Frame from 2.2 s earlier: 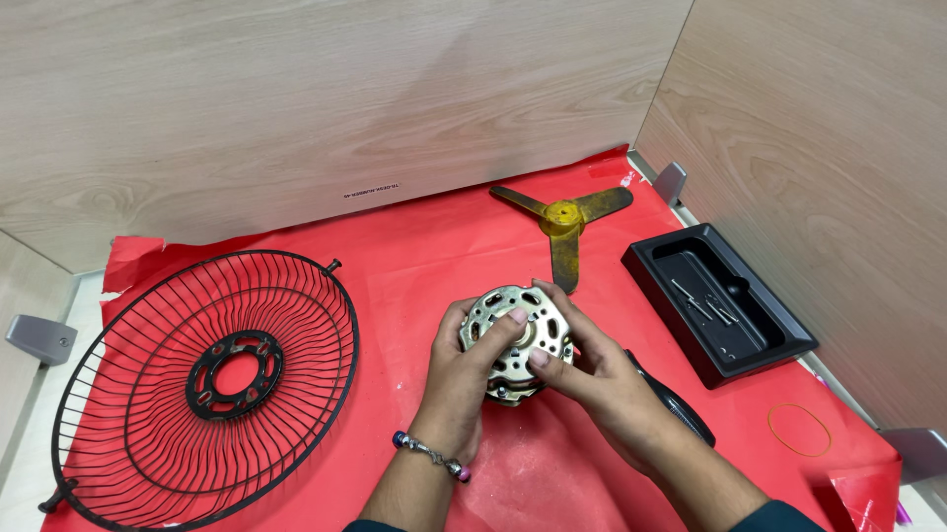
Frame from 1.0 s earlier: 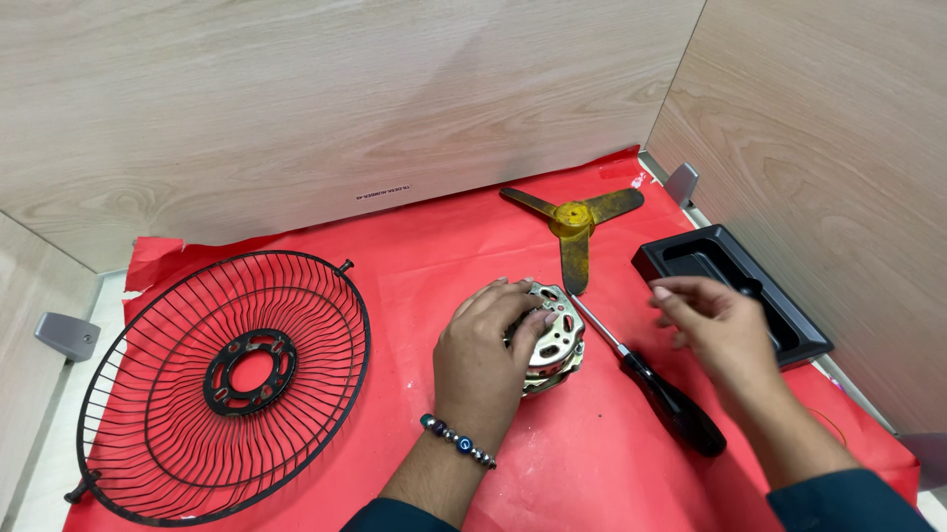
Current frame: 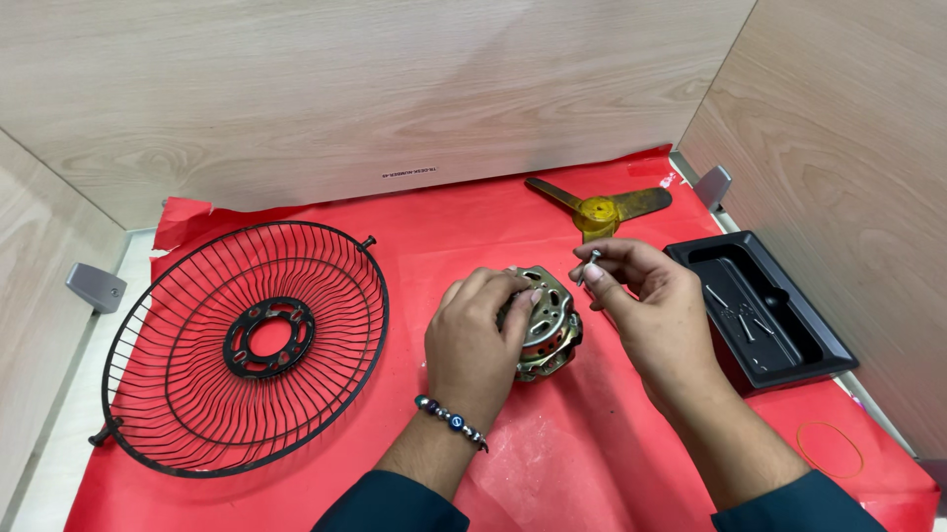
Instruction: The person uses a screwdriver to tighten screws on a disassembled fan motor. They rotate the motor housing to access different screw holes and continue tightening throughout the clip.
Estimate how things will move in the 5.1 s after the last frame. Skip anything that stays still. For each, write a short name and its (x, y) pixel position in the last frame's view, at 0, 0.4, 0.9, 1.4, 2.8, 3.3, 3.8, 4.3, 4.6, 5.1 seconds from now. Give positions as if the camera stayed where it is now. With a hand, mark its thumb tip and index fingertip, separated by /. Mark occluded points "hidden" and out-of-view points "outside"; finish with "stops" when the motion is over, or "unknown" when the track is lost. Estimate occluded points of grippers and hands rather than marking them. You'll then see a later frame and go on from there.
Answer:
round metal fan motor: (534, 324) (546, 325) (561, 314) (555, 314) (563, 327) (560, 322) (561, 334) stops
left hand: (532, 295)/(524, 291) (556, 299)/(547, 291) (549, 292)/(558, 276) (571, 302)/(557, 288) (582, 307)/(567, 300) (572, 289)/(568, 291) (572, 305)/(558, 287) (561, 302)/(548, 288) (564, 309)/(551, 293) (574, 309)/(552, 296)
right hand: (588, 270)/(579, 252) (581, 284)/(581, 268) (576, 280)/(576, 263) (584, 284)/(579, 270) (592, 288)/(600, 286) (588, 285)/(598, 285) (578, 295)/(595, 283) (586, 289)/(579, 274) (567, 295)/(590, 286) (589, 293)/(584, 284)

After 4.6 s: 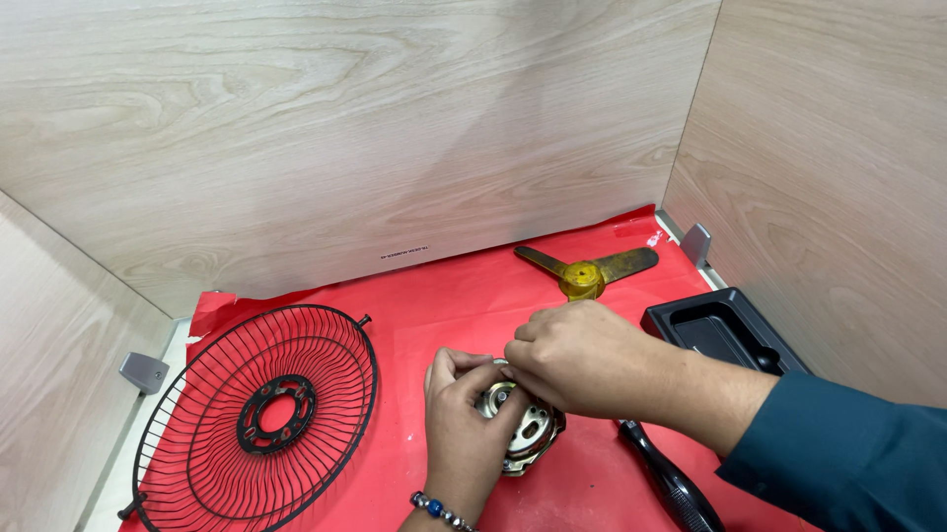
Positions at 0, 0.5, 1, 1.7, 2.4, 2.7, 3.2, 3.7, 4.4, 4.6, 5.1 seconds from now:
round metal fan motor: (515, 417) (514, 417) (510, 419) (501, 418) (506, 416) (516, 416) (519, 413) (511, 419) (518, 422) (534, 428) (559, 431)
black-handled screwdriver: (648, 454) (648, 454) (648, 454) (648, 454) (648, 454) (645, 450) (640, 445) (636, 441) (635, 403) (646, 349) (742, 346)
long silver screw: hidden hidden (522, 377) (507, 373) (514, 372) (518, 369) (518, 365) (495, 369) (509, 365) (532, 369) hidden
left hand: (524, 391)/(513, 375) (532, 391)/(514, 378) (523, 399)/(511, 382) (514, 391)/(495, 372) (519, 390)/(493, 352) (521, 389)/(510, 355) (521, 381)/(516, 364) (516, 365)/(494, 371) (521, 365)/(518, 363) (538, 368)/(538, 364) (562, 367)/(566, 342)
right hand: (518, 380)/(540, 370) (532, 380)/(529, 370) (528, 392)/(526, 383) (518, 379)/(501, 367) (524, 383)/(506, 372) (521, 382)/(539, 381) (581, 378)/(587, 363) (621, 460)/(633, 409) (655, 360)/(617, 350) (688, 340)/(623, 324) (689, 348)/(688, 349)

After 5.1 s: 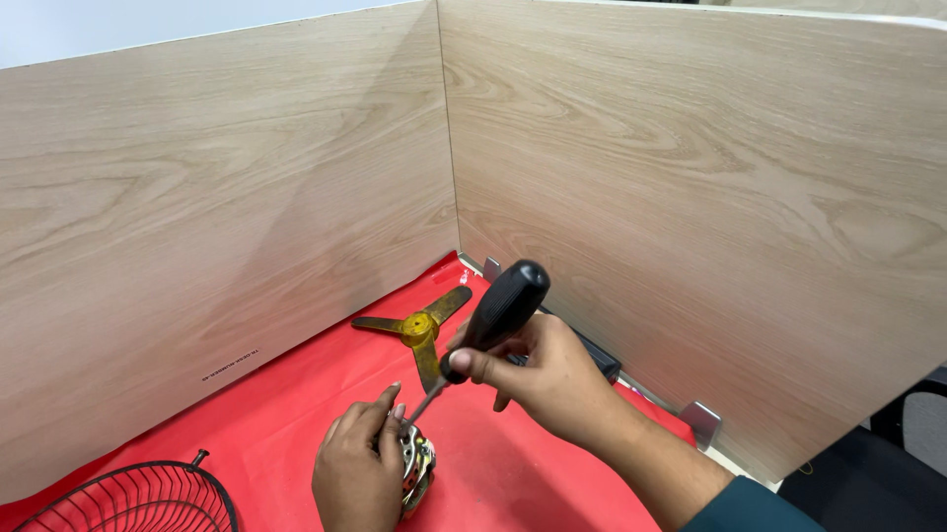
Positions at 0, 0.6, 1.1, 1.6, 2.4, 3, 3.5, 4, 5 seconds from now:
round metal fan motor: (410, 467) (413, 467) (394, 475) (390, 482) (395, 475) (403, 472) (396, 474) (385, 476) (380, 477)
black-handled screwdriver: (473, 343) (499, 416) (471, 412) (379, 347) (358, 355) (397, 338) (384, 342) (343, 339) (311, 350)
left hand: (396, 411)/(395, 388) (411, 417)/(396, 380) (393, 423)/(386, 423) (391, 430)/(383, 421) (388, 426)/(382, 420) (387, 432)/(383, 410) (390, 426)/(379, 419) (385, 436)/(370, 428) (387, 427)/(368, 434)
right hand: (459, 356)/(466, 357) (476, 429)/(491, 398) (462, 442)/(475, 418) (381, 364)/(393, 341) (363, 375)/(381, 350) (375, 383)/(390, 352) (376, 380)/(387, 349) (346, 374)/(373, 339) (328, 365)/(353, 338)

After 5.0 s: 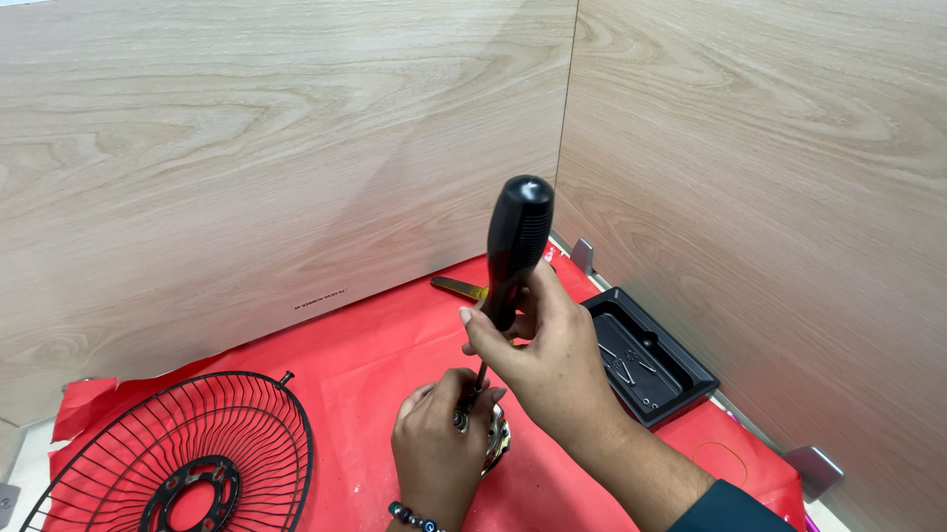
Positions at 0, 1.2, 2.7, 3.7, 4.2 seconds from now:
round metal fan motor: (482, 434) (494, 429) (476, 433) (504, 435) (508, 429)
black-handled screwdriver: (505, 293) (509, 282) (486, 283) (481, 290) (495, 288)
left hand: (495, 388)/(474, 390) (485, 395)/(483, 394) (494, 388)/(465, 388) (498, 406)/(501, 384) (495, 397)/(498, 380)
right hand: (468, 314)/(491, 292) (498, 301)/(477, 299) (466, 309)/(466, 287) (456, 323)/(452, 307) (469, 312)/(475, 282)

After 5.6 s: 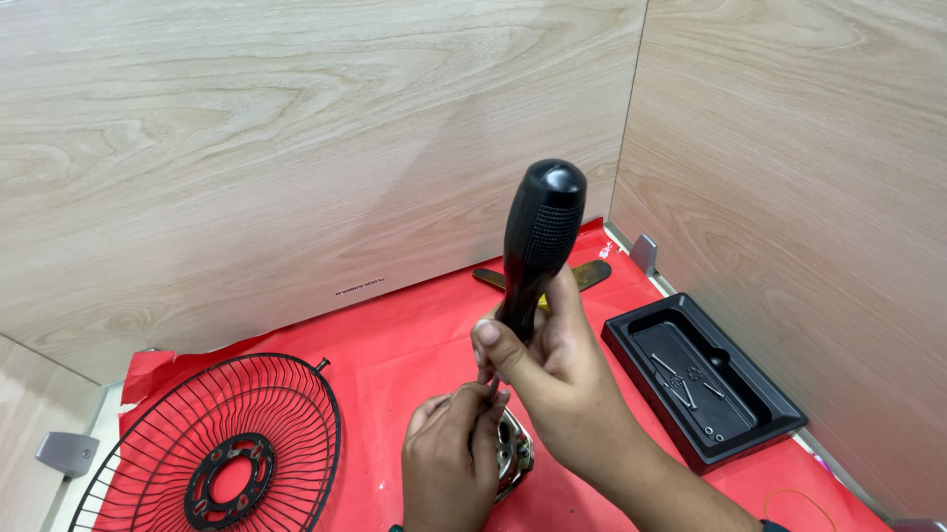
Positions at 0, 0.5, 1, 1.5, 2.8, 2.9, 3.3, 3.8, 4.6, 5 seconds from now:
black-handled screwdriver: (521, 299) (602, 386) (584, 417) (597, 425) stops
left hand: (494, 405)/(491, 404) (494, 399)/(494, 393) (492, 391)/(489, 389) (498, 402)/(490, 398) (494, 398)/(484, 389) (487, 405)/(481, 400) (485, 426)/(491, 400) (496, 420)/(478, 399) (486, 429)/(496, 402) (516, 404)/(504, 391)
right hand: (486, 322)/(501, 263) (585, 396)/(601, 383) (567, 432)/(580, 378) (479, 510)/(484, 367) (477, 492)/(488, 371) (478, 496)/(488, 372) (480, 493)/(475, 391) (477, 514)/(469, 388) (478, 489)/(480, 390) (489, 495)/(495, 383)

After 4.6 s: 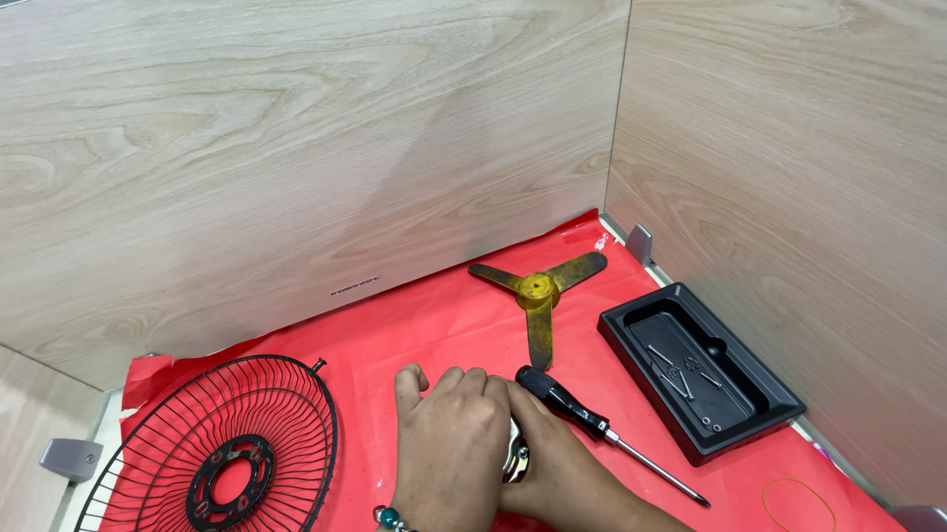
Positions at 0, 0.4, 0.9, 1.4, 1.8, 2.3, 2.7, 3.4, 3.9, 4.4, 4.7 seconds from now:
round metal fan motor: (513, 451) (519, 449) (521, 451) (510, 443) (517, 443) (486, 453) (504, 424) (527, 453) stops
black-handled screwdriver: (593, 423) (593, 423) (593, 423) (593, 423) (593, 423) (593, 423) (593, 423) (593, 423) (618, 433) (620, 443) (674, 445)
left hand: (483, 430)/(493, 403) (513, 405)/(501, 392) (496, 432)/(497, 409) (535, 517)/(501, 350) (538, 489)/(498, 359) (472, 440)/(453, 403) (517, 477)/(488, 368) (568, 517)/(552, 420) (562, 475)/(560, 461) (572, 469)/(574, 456) (573, 467)/(565, 445)
right hand: (476, 491)/(478, 391) (487, 496)/(493, 383) (489, 502)/(493, 388) (530, 469)/(509, 374) (550, 424)/(539, 408) (520, 434)/(524, 421) (534, 402)/(551, 400) (563, 463)/(571, 468) (619, 461)/(616, 418) (610, 451)/(615, 446) (645, 441)/(639, 453)

